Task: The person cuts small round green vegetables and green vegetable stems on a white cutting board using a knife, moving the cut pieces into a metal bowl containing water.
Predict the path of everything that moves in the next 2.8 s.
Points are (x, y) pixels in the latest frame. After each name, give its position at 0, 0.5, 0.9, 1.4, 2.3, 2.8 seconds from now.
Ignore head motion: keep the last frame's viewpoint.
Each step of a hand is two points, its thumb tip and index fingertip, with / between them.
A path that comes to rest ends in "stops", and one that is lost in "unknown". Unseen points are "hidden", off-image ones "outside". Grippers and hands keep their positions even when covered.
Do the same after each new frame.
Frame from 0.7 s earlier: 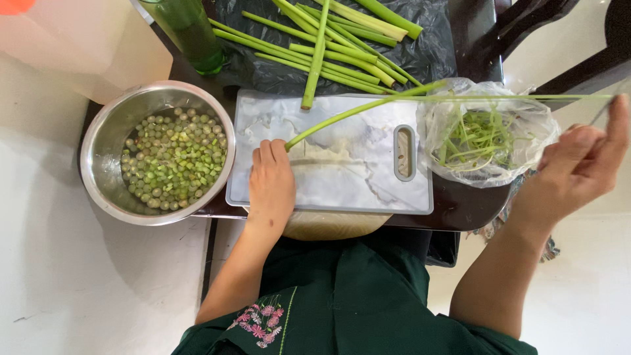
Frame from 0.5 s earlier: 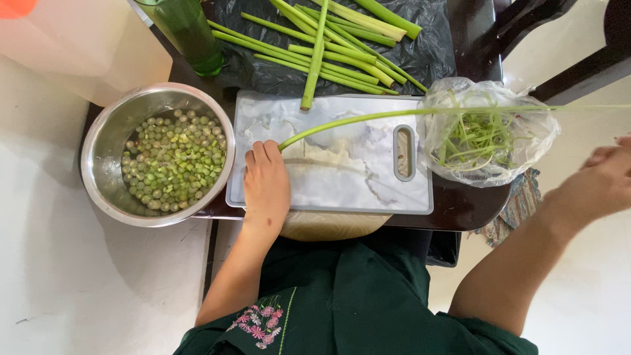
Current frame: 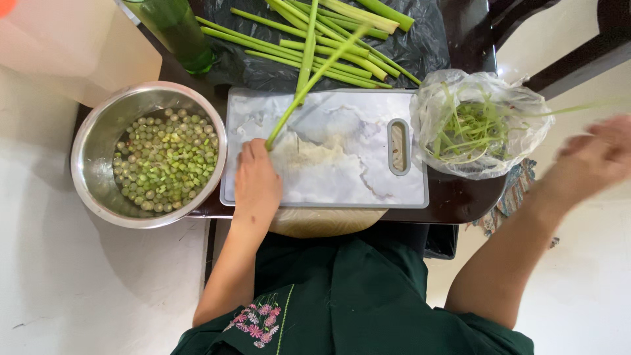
long green vegetable stem: (314, 80) (326, 97) (311, 103) (312, 103) (354, 100) (280, 90)
left hand: (267, 169)/(264, 148) (318, 166)/(331, 152) (319, 165)/(330, 147) (322, 169)/(329, 148) (270, 162)/(273, 139) (259, 160)/(256, 143)
right hand: (617, 127)/(613, 119) (443, 141)/(457, 115) (331, 219)/(330, 183) (330, 217)/(329, 185) (601, 124)/(581, 130) (605, 132)/(612, 123)

